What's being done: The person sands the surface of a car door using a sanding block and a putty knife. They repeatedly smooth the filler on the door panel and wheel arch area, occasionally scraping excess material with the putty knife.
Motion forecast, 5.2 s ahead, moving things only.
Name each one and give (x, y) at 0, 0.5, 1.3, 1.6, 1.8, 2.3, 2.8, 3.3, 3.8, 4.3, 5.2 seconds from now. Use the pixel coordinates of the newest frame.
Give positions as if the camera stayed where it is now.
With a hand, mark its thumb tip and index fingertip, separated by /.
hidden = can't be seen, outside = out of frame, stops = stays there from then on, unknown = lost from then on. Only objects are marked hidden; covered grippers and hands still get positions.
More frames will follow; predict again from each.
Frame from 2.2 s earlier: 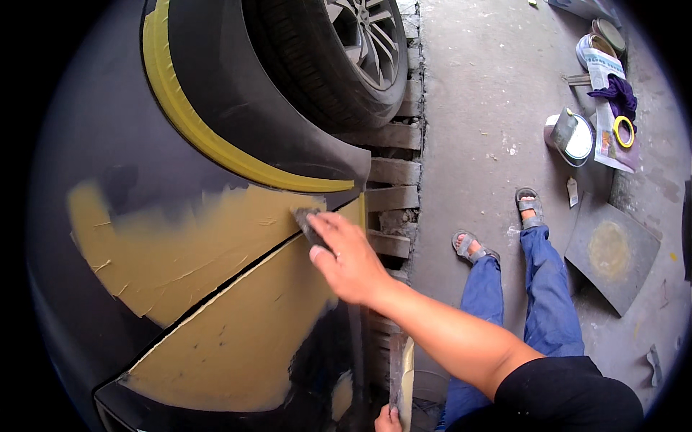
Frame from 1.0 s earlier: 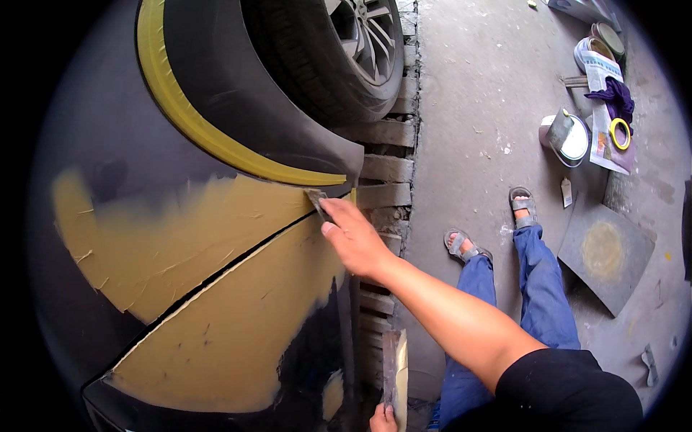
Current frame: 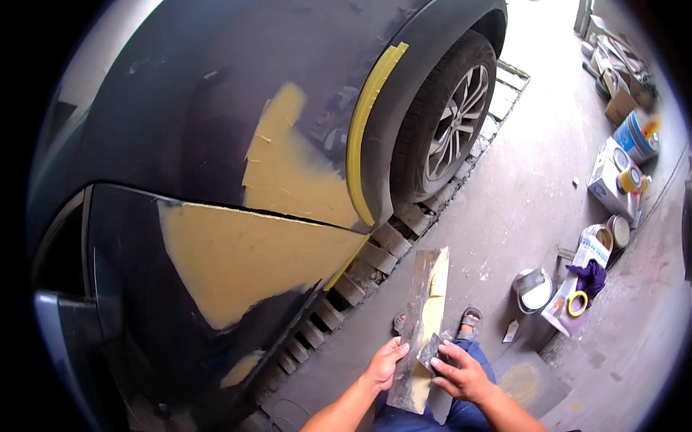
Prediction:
small metal filler spreader: (435, 362) (476, 315) (281, 133) (284, 181) (305, 203) (419, 373) (306, 156) (301, 183) (349, 206) (418, 374) (288, 175)
long metal blade loaded with yellow filler: (422, 330) (413, 342) (393, 365) (392, 364) (395, 362) (397, 342) (410, 355) (404, 358) (406, 358) (393, 344) (409, 358)
left hand: (405, 347)/(413, 341) (401, 361)/(409, 353) (380, 384)/(378, 377) (379, 381)/(378, 375) (380, 381)/(385, 375) (389, 359)/(397, 352) (396, 370)/(402, 365) (393, 374)/(398, 370) (393, 375)/(398, 371) (387, 360)/(396, 356) (398, 374)/(405, 370)
right hand: (436, 380)/(434, 360) (473, 337)/(475, 312) (283, 171)/(286, 125) (287, 216)/(276, 177) (313, 235)/(298, 203) (429, 387)/(418, 372) (331, 193)/(291, 164) (318, 216)/(286, 193) (361, 236)/(336, 214) (430, 389)/(417, 376) (307, 210)/(273, 193)

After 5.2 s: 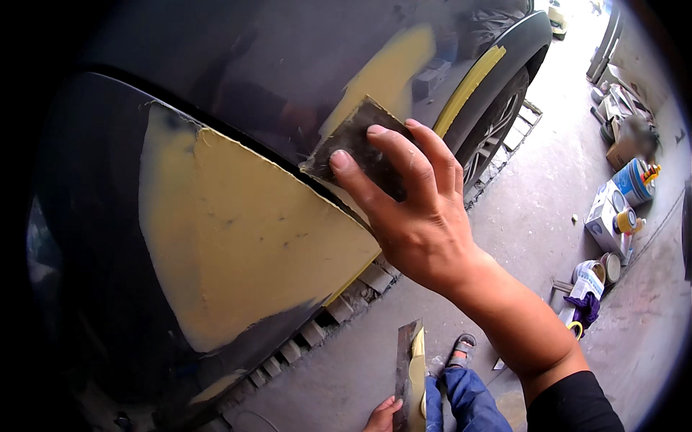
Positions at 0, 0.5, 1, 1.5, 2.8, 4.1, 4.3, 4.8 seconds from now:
small metal filler spreader: (362, 149) (382, 188) (422, 306) (472, 291) (426, 63) (467, 35) (429, 44) (389, 186)
long metal blade loaded with yellow filler: (411, 384) (412, 385) (410, 383) (408, 369) (407, 378) (401, 374) (402, 375) (407, 380)
left hand: (398, 402)/(405, 398) (398, 404)/(404, 399) (399, 398)/(407, 392) (397, 388)/(404, 384) (395, 398)/(398, 392) (392, 396)/(391, 389) (392, 397)/(390, 390) (396, 400)/(400, 397)
right hand: (374, 203)/(339, 167) (389, 225)/(360, 198) (431, 337)/(421, 312) (469, 317)/(473, 281) (424, 123)/(437, 62) (467, 62)/(472, 34) (432, 89)/(443, 43) (389, 220)/(385, 182)

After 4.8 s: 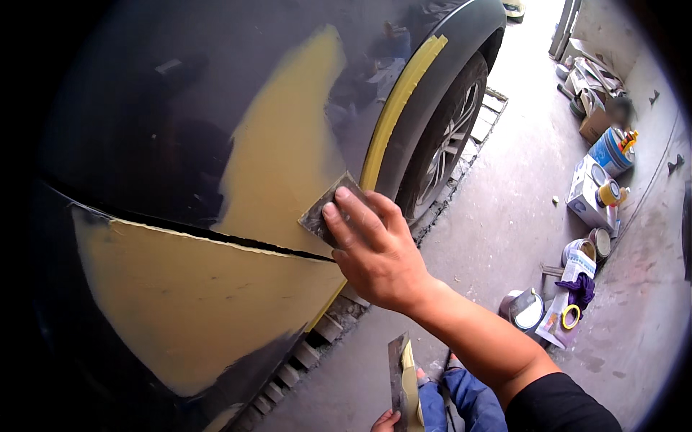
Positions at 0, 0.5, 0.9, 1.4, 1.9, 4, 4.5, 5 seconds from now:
small metal filler spreader: (336, 214) (404, 347) (458, 323) (289, 169) (290, 195) (258, 164) (336, 214) (384, 261)
long metal blade loaded with yellow filler: (404, 392) (408, 378) (419, 335) (406, 306) (409, 304) (417, 295) (414, 296) (409, 300)
left hand: (397, 413)/(401, 410) (400, 394)/(408, 387) (409, 355)/(416, 350) (391, 321)/(395, 318) (395, 316)/(400, 314) (405, 310)/(411, 306) (404, 311)/(410, 308) (400, 312)/(406, 307)
right hand: (343, 249)/(328, 212) (420, 371)/(409, 349) (468, 341)/(461, 325) (329, 210)/(283, 178) (318, 225)/(282, 195) (308, 191)/(248, 165) (361, 235)/(325, 223) (396, 282)/(376, 274)

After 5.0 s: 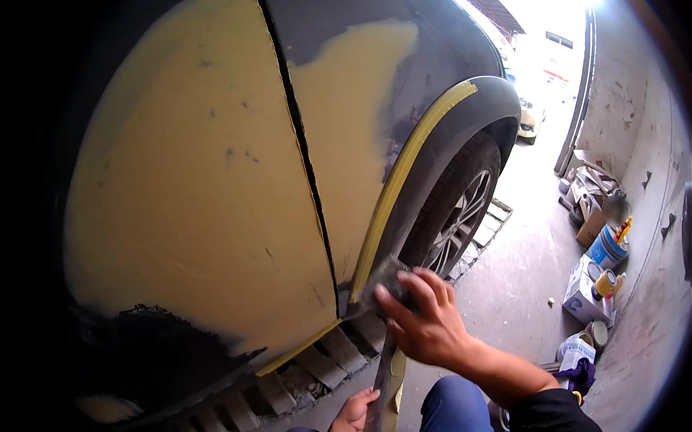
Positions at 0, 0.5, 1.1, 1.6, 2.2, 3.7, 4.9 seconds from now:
small metal filler spreader: (389, 287) (419, 388) (375, 162) (348, 242) (373, 330) (359, 275) (346, 223)
long metal blade loaded with yellow filler: (388, 381) (388, 383) (388, 397) (381, 405) (376, 423) (385, 407) (359, 428)
left hand: (375, 392)/(383, 389) (378, 392)/(389, 388) (377, 404)/(385, 404) (372, 407)/(380, 405) (364, 409)/(370, 405) (376, 405)/(385, 403) (353, 419)/(361, 417)
right hand: (395, 323)/(378, 293) (429, 405)/(417, 394) (365, 209)/(385, 159) (340, 277)/(354, 237) (375, 362)/(378, 329) (363, 308)/(354, 279) (323, 261)/(360, 216)

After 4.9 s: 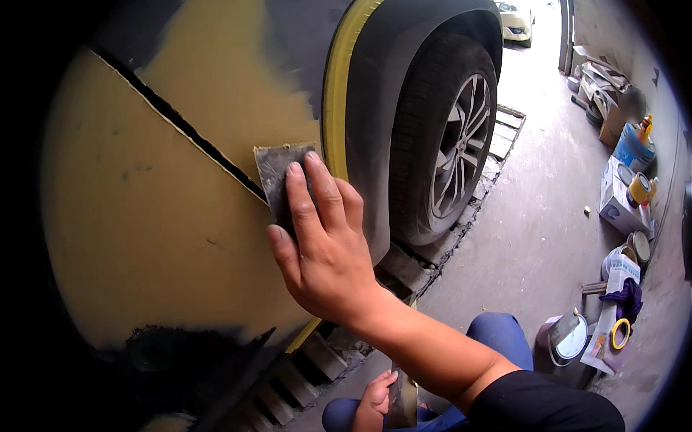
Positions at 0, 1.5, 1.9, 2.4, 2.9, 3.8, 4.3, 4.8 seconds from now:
small metal filler spreader: (287, 181) (458, 296) (362, 214) (352, 212) (350, 204) (355, 179) (340, 159) (312, 144)
long metal blade loaded with yellow filler: (403, 383) (409, 341) (424, 348) stops
left hand: (396, 375)/(404, 370) (401, 354)/(411, 348) (414, 358)/(423, 355) stops
right hand: (278, 231)/(296, 169) (467, 321)/(462, 298) (377, 232)/(353, 232) (361, 233)/(342, 231) (364, 229)/(342, 225) (369, 203)/(344, 206) (358, 184)/(330, 190) (343, 164)/(304, 179)

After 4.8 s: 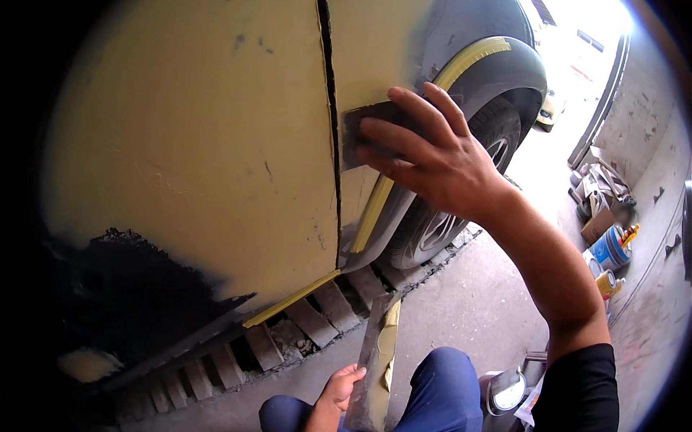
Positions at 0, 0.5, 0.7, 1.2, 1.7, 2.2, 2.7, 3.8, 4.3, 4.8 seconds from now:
small metal filler spreader: (386, 133) (388, 358) (405, 363) (420, 144) (383, 122) (384, 212) (401, 369) (379, 204) (388, 200) (397, 353)
left hand: (364, 370)/(371, 369) (363, 367)/(376, 363) (365, 367)/(376, 363) (367, 371)/(377, 369) (361, 377)/(367, 376) (364, 378)/(371, 375) (365, 373)/(373, 370) (366, 379)/(372, 377) (367, 381)/(372, 379) (371, 383)/(372, 375)
right hand: (400, 162)/(366, 158) (405, 384)/(391, 366) (415, 385)/(401, 370) (416, 191)/(410, 144) (400, 171)/(371, 134) (397, 242)/(373, 223) (413, 390)/(401, 378) (380, 227)/(364, 218) (387, 223)/(370, 212) (413, 379)/(400, 360)

